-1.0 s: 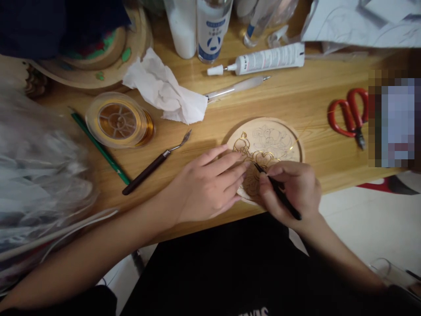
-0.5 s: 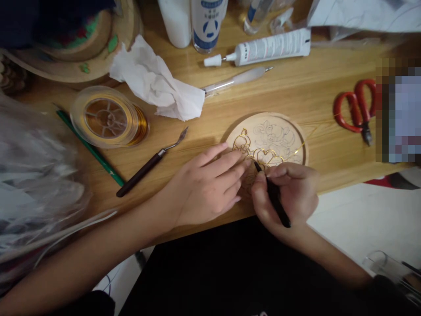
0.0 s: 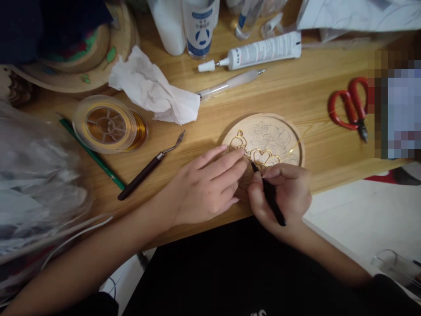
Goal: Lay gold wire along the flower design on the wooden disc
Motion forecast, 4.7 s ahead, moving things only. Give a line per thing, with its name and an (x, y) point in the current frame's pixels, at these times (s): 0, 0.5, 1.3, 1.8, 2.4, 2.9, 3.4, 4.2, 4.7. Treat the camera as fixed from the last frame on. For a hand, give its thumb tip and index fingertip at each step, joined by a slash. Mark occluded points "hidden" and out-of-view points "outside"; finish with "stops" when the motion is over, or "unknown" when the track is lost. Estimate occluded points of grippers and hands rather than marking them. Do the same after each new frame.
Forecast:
right hand: (256, 176)/(260, 181) (257, 177)/(265, 176) (256, 178)/(268, 176) (257, 179)/(268, 176) (254, 179)/(264, 176) (255, 177)/(266, 176) (258, 180)/(273, 179) (255, 179)/(267, 179) (256, 181)/(264, 176)

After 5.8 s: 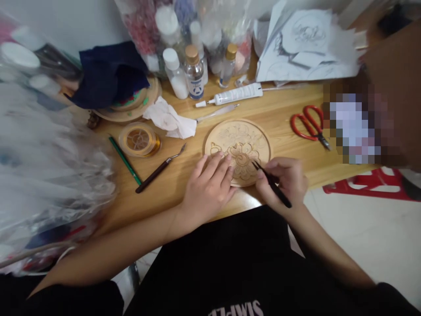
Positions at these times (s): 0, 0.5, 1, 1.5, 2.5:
black tweezers: (272, 183) (253, 176) (248, 177) (247, 177) (289, 154)
right hand: (256, 174)/(266, 167) (241, 169)/(242, 164) (239, 168)/(239, 169) (237, 168)/(236, 169) (275, 152)/(278, 148)

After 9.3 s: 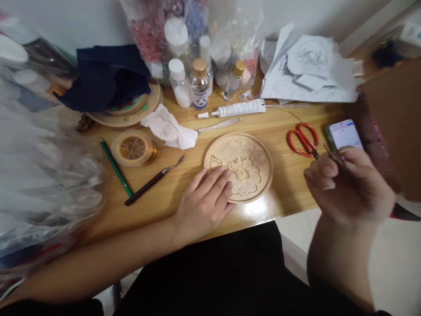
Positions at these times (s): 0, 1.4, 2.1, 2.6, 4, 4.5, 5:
black tweezers: (337, 160) (254, 182) (248, 180) (248, 182) (257, 179) stops
right hand: (334, 160)/(330, 155) (247, 187)/(241, 177) (240, 183)/(236, 176) (239, 182)/(237, 178) (243, 183)/(242, 178) (244, 179)/(244, 178) (244, 179)/(244, 177)

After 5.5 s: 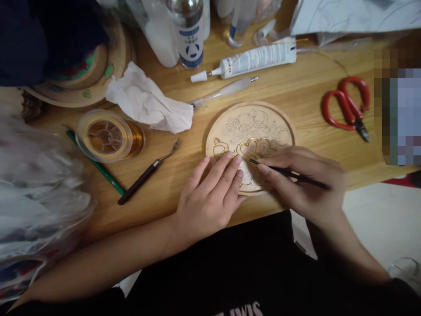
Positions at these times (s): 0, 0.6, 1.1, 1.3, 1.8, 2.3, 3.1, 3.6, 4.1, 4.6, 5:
black tweezers: (289, 174) (291, 172) (291, 174) (291, 176) (294, 179) (288, 181) (277, 175) stops
right hand: (260, 170)/(259, 168) (260, 168)/(261, 168) (261, 170)/(261, 169) (261, 172)/(260, 169) (262, 175)/(263, 170) (257, 174)/(260, 168) (251, 170)/(249, 166) (250, 169)/(250, 168) (250, 170)/(250, 168) (249, 170)/(249, 173) (252, 171)/(252, 168)

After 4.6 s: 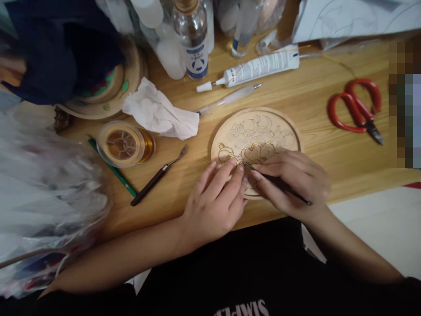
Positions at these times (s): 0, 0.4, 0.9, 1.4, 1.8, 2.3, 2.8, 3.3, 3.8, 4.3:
black tweezers: (278, 183) (281, 182) (284, 179) (291, 169) (290, 165) (295, 169) (291, 179) (290, 185) (283, 185) (281, 184)
right hand: (253, 174)/(253, 177) (256, 175)/(256, 172) (257, 175)/(257, 172) (261, 174)/(260, 171) (269, 173)/(262, 169) (267, 174)/(266, 172) (262, 176)/(262, 174) (262, 178)/(264, 175) (258, 177)/(258, 175) (256, 176)/(256, 176)

